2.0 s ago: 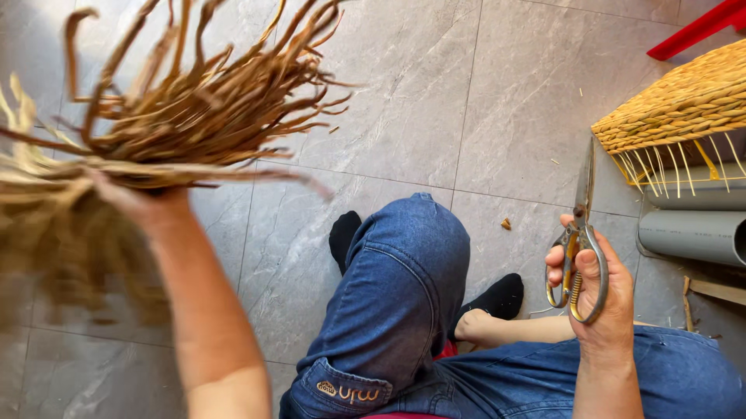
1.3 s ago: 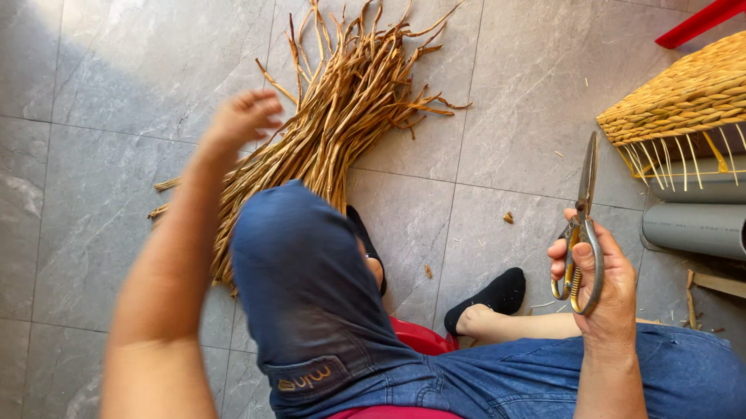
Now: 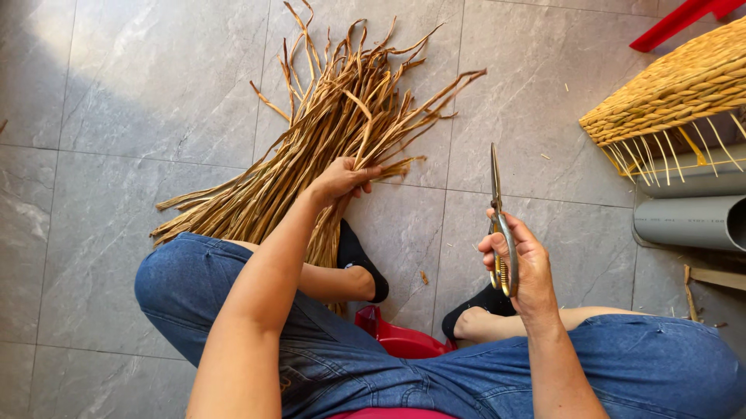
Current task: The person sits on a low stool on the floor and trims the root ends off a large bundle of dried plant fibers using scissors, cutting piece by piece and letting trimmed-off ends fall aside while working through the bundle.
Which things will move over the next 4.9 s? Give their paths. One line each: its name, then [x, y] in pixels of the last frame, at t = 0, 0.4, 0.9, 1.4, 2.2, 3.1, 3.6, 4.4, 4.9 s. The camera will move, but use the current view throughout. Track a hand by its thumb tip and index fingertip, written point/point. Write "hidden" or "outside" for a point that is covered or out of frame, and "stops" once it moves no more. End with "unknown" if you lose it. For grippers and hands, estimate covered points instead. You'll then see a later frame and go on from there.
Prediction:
metal scissors: [499, 221] [502, 240] [465, 243] [458, 244] [443, 242] [439, 243] [438, 242] [496, 225] [489, 239]
handful of dried plant fibers: [358, 169] [369, 186] [374, 195] [376, 198] [375, 193] [377, 193] [381, 199] [372, 200] [362, 190]
left hand: [385, 170]/[377, 178] [381, 174]/[401, 179] [392, 192]/[398, 194] [397, 199]/[396, 200] [393, 192]/[398, 188] [394, 183]/[402, 193] [401, 194]/[407, 201] [392, 203]/[395, 208] [376, 187]/[390, 180]
right hand: [494, 235]/[492, 211] [485, 256]/[490, 227] [449, 258]/[458, 229] [442, 260]/[446, 236] [424, 263]/[441, 234] [422, 264]/[434, 238] [419, 262]/[435, 237] [489, 225]/[481, 212] [482, 236]/[470, 231]

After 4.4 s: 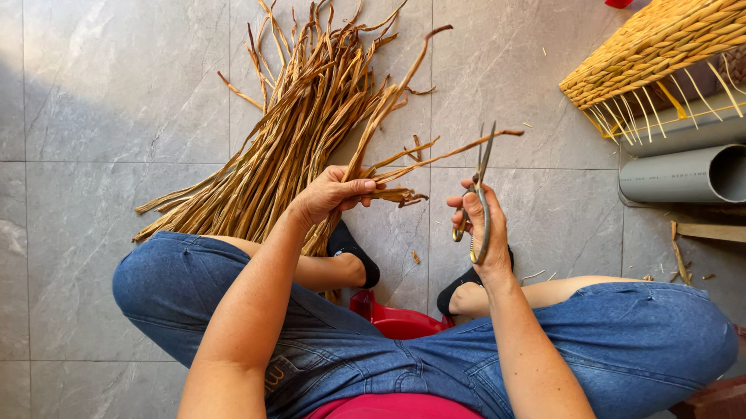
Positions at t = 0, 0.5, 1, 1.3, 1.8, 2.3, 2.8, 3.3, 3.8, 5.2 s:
metal scissors: [478, 196] [472, 210] [411, 230] [424, 223] [424, 220] [430, 215] [457, 211] [416, 221] [472, 198] [451, 222]
handful of dried plant fibers: [352, 182] [340, 172] [343, 174] [346, 175] [338, 170] [343, 173] [339, 170] [333, 172] [334, 175] [347, 172]
left hand: [372, 182]/[376, 187] [354, 168]/[368, 159] [361, 171]/[367, 171] [366, 172]/[368, 177] [353, 161]/[349, 173] [360, 171]/[366, 182] [355, 165]/[362, 175] [347, 168]/[357, 179] [347, 169]/[355, 181] [359, 163]/[378, 163]
right hand: [470, 196]/[463, 185] [464, 208]/[453, 205] [402, 236]/[396, 227] [405, 235]/[412, 211] [415, 226]/[410, 214] [413, 226]/[416, 205] [441, 218]/[438, 207] [421, 218]/[402, 217] [457, 203]/[457, 189] [444, 213]/[437, 216]

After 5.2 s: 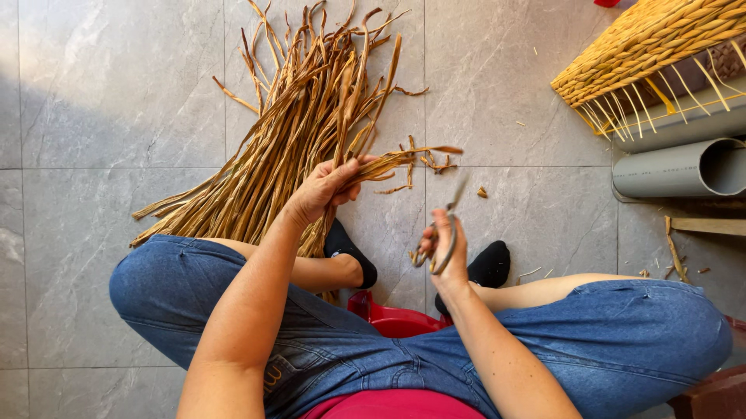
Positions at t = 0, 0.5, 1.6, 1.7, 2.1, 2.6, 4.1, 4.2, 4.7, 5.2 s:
metal scissors: [448, 221] [465, 207] [431, 211] [430, 211] [452, 202] [483, 189] [496, 194] [512, 190] [458, 214] [416, 227]
handful of dried plant fibers: [342, 173] [355, 178] [359, 200] [358, 201] [358, 203] [364, 213] [359, 204] [363, 203] [381, 202] [377, 235]
left hand: [353, 163]/[373, 164] [373, 173]/[386, 159] [378, 201]/[389, 200] [378, 202]/[390, 202] [378, 206]/[390, 203] [385, 223]/[398, 223] [379, 206]/[388, 209] [381, 205]/[390, 204] [411, 204]/[415, 191] [387, 204]/[394, 183]
right hand: [441, 212]/[433, 216] [445, 213]/[452, 195] [424, 217]/[415, 210] [420, 218]/[413, 211] [448, 208]/[437, 199] [480, 194]/[465, 182] [483, 194]/[479, 187] [495, 193]/[494, 184] [435, 229]/[448, 199] [410, 240]/[417, 216]

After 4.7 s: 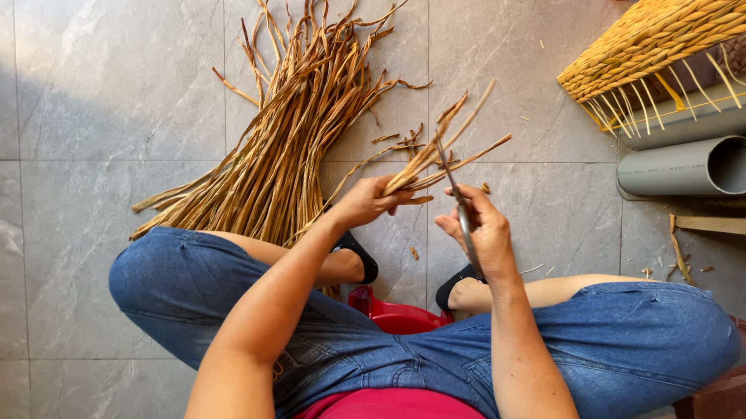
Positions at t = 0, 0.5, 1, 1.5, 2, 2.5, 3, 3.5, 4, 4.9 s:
metal scissors: [460, 207] [418, 220] [411, 241] [409, 240] [418, 225] [419, 210] [421, 208] [426, 208] [443, 192] [470, 186]
handful of dried plant fibers: [382, 194] [381, 227] stops
handful of dried plant fibers: hidden hidden hidden [361, 190] [361, 169] [362, 171] [367, 176] [359, 176] [360, 187] [365, 174]
left hand: [413, 196]/[417, 184] [388, 196]/[395, 175] [348, 181]/[315, 167] [380, 203]/[374, 197] [378, 162]/[383, 162] [380, 164]/[381, 165] [387, 174]/[391, 173] [379, 161]/[383, 169] [384, 176]/[386, 183] [384, 160]/[388, 158]
right hand: [436, 222]/[450, 192] [411, 233]/[418, 208] [409, 254]/[411, 231] [407, 253]/[409, 231] [414, 238]/[419, 216] [408, 222]/[416, 200] [415, 217]/[419, 196] [425, 205]/[418, 205] [435, 192]/[430, 177] [461, 184]/[460, 177]

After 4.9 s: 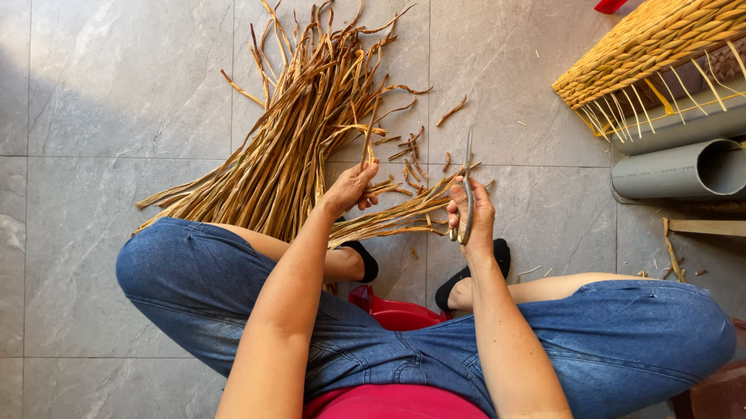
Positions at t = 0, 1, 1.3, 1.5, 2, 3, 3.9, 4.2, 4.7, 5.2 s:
metal scissors: [465, 186] [432, 202] [420, 208] [439, 191] [444, 188] [447, 194] [448, 184] [455, 185] [429, 210] [404, 234]
handful of dried plant fibers: [365, 175] [369, 180] [373, 193] [375, 196] [374, 193] [382, 193] [380, 231] [375, 234] hidden hidden
left hand: [383, 161]/[387, 160] [385, 176]/[395, 180] [391, 191]/[399, 198] [395, 197]/[400, 205] [392, 192]/[398, 201] [401, 191]/[414, 191] [399, 241]/[390, 229] [394, 239]/[384, 239] [373, 202]/[372, 192] [332, 161]/[304, 141]
right hand: [456, 184]/[456, 178] [426, 202]/[423, 202] [417, 202]/[410, 205] [423, 189]/[425, 181] [417, 193]/[443, 171] [433, 191]/[437, 178] [437, 193]/[447, 175] [447, 192]/[452, 171] [403, 238]/[404, 237] [403, 240]/[401, 225]

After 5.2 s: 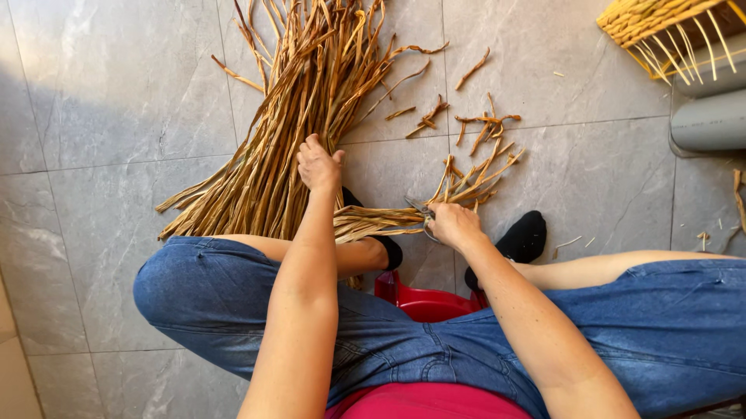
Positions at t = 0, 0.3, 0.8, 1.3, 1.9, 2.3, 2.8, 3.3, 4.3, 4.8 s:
metal scissors: [427, 215] [426, 217] [427, 213] [427, 212] [467, 187] [457, 172] [450, 176] [450, 177] [448, 178] [486, 174]
handful of dried plant fibers: hidden [332, 141] [371, 156] [393, 173] [382, 154] [388, 161] [393, 164] [395, 164] [400, 167] [393, 154]
left hand: [345, 145]/[312, 127] [342, 145]/[332, 131] [388, 163]/[387, 150] [426, 179]/[428, 171] [402, 142]/[406, 142] [408, 150]/[413, 151] [411, 148]/[420, 158] [412, 151]/[422, 158] [420, 156]/[430, 161] [417, 153]/[417, 150]
right hand: [426, 222]/[423, 205] [425, 223]/[422, 204] [425, 222]/[423, 201] [424, 222]/[424, 200] [459, 203]/[468, 176] [445, 198]/[462, 166] [439, 205]/[455, 169] [440, 205]/[455, 170] [435, 195]/[443, 170] [468, 180]/[478, 159]

